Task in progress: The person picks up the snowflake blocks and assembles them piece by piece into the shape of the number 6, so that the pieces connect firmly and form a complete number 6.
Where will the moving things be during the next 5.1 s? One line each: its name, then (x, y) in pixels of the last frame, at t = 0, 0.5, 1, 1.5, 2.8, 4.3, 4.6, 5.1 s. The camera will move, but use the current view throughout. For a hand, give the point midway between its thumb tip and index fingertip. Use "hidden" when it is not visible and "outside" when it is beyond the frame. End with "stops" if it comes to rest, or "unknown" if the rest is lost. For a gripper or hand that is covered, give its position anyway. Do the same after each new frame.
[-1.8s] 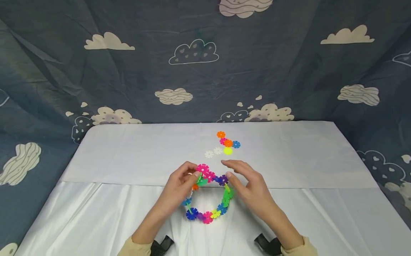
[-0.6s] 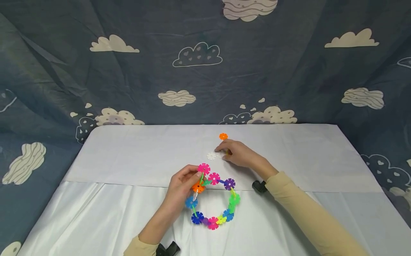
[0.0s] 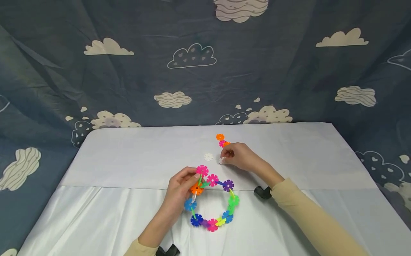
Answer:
multicolored snowflake block ring assembly: (212, 201) (212, 202) (215, 204) (221, 207) (220, 209) (218, 209) (217, 207) (212, 205)
white snowflake block: (221, 161) (229, 159) (232, 170) (222, 175) (219, 175) (218, 177) (213, 171) (202, 168)
left hand: (207, 174) (207, 174) (212, 177) (221, 182) (221, 185) (218, 182) (214, 178) (206, 176)
right hand: (228, 160) (232, 159) (236, 168) (231, 172) (225, 173) (224, 177) (222, 170) (228, 166)

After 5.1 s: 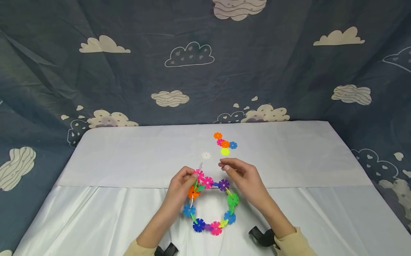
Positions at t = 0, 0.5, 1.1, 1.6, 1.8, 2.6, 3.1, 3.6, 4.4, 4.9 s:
white snowflake block: (200, 166) (198, 168) (198, 166) (204, 167) (207, 168) (216, 176) (216, 177) (216, 179) (215, 180) (214, 176)
white snowflake block: (206, 155) (206, 155) (210, 156) (219, 158) (228, 157) (226, 172) (223, 176) (222, 177) (221, 178) (219, 171)
left hand: (204, 175) (203, 176) (203, 175) (209, 174) (211, 176) (220, 184) (219, 185) (219, 185) (219, 185) (218, 182)
right hand: (226, 164) (214, 154) (214, 157) (223, 156) (230, 158) (233, 169) (230, 172) (229, 175) (227, 177) (226, 168)

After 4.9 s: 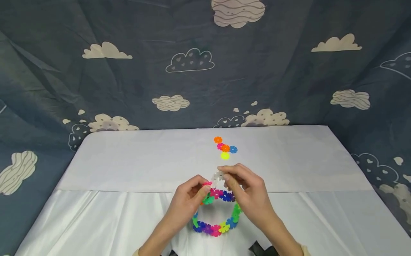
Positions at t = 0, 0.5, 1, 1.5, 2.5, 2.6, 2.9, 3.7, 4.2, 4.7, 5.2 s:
multicolored snowflake block ring assembly: (216, 210) (210, 207) (208, 216) (211, 216) (216, 210) (216, 210) (216, 210) (213, 200) (212, 199) (210, 223) (211, 229)
white snowflake block: (214, 181) (200, 171) (197, 175) (195, 179) (196, 180) (195, 180) (196, 180) (189, 174) (185, 172) (196, 183) (203, 189)
white snowflake block: (219, 176) (202, 163) (198, 172) (194, 171) (195, 171) (194, 171) (194, 170) (187, 165) (182, 163) (198, 173) (207, 179)
yellow snowflake block: (225, 156) (225, 156) (225, 156) (225, 156) (229, 158) (229, 158) (231, 160) (242, 169) (237, 170) (228, 169) (219, 175)
left hand: (218, 186) (205, 178) (203, 177) (200, 174) (202, 173) (202, 173) (202, 173) (195, 168) (191, 164) (204, 175) (212, 181)
right hand: (226, 173) (217, 185) (218, 188) (233, 160) (233, 159) (233, 159) (236, 159) (245, 166) (243, 167) (235, 170) (225, 175)

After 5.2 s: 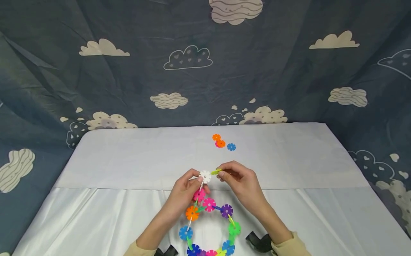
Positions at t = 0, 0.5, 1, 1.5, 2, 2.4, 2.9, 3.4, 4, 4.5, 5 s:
multicolored snowflake block ring assembly: (209, 225) (209, 226) (208, 226) (209, 227) (209, 228) (209, 229) (207, 225) (212, 212) (211, 214) (211, 214) (214, 216)
white snowflake block: (202, 186) (201, 186) (201, 187) (202, 189) (201, 190) (201, 191) (198, 186) (191, 178) (191, 180) (192, 181) (195, 184)
white snowflake block: (205, 176) (204, 177) (205, 177) (206, 179) (205, 180) (206, 182) (201, 176) (190, 169) (191, 171) (191, 172) (194, 174)
yellow snowflake block: (216, 171) (215, 172) (215, 172) (215, 176) (213, 178) (213, 179) (209, 173) (195, 164) (197, 168) (198, 168) (202, 170)
blue snowflake block: (231, 146) (231, 146) (231, 146) (231, 146) (231, 146) (231, 146) (231, 146) (231, 146) (231, 147) (233, 151) (232, 165)
left hand: (210, 178) (209, 179) (211, 178) (213, 180) (213, 181) (213, 182) (207, 178) (197, 172) (197, 174) (199, 175) (205, 176)
right hand: (223, 172) (223, 173) (222, 173) (221, 175) (221, 178) (220, 178) (222, 172) (237, 153) (236, 148) (238, 151) (239, 164)

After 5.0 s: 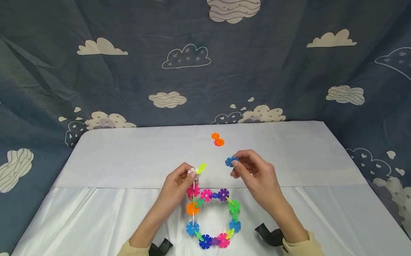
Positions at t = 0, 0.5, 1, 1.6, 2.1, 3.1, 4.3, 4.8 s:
white snowflake block: (194, 183) (199, 188) (198, 189) (198, 186) (194, 184) (184, 193) stops
white snowflake block: (193, 172) (198, 177) (197, 177) (197, 174) (192, 171) (182, 185) (186, 184) (186, 186)
yellow snowflake block: (201, 169) (208, 173) (207, 174) (206, 171) (198, 166) (185, 176) (188, 175) (189, 177)
blue snowflake block: (231, 162) (221, 167) (216, 168) (213, 165) (202, 158) (187, 168) (189, 166) (192, 168)
orange snowflake block: (220, 142) (220, 142) (220, 142) (220, 142) (220, 142) (220, 142) (223, 151) (226, 163)
left hand: (204, 174) (209, 177) (209, 178) (207, 176) (199, 167) (193, 172) (196, 169) (196, 169)
right hand: (238, 162) (227, 166) (222, 168) (220, 165) (223, 162) (228, 139) (226, 150) (232, 163)

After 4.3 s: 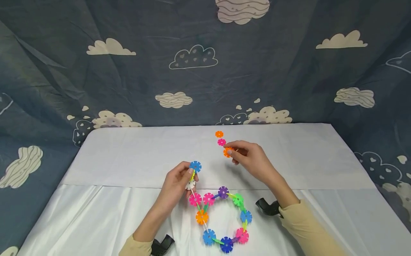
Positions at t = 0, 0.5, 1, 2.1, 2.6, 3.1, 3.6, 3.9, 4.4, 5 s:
yellow snowflake block: (193, 176) (194, 177) (196, 180) (198, 183) (191, 180) (191, 178) (192, 176) (194, 175) stops
blue snowflake block: (195, 166) (198, 169) (201, 171) (201, 174) (194, 170) (190, 165) (197, 166) (200, 166) stops
orange snowflake block: (229, 152) (231, 165) (216, 170) (208, 174) (203, 166) (198, 163) (206, 164) (208, 165) stops
left hand: (202, 169) (201, 170) (206, 171) (207, 176) (202, 172) (199, 169) (205, 167) (207, 167) stops
right hand: (232, 151) (237, 164) (224, 171) (218, 177) (224, 173) (225, 188) (227, 188) (230, 164) (229, 140) (230, 144)

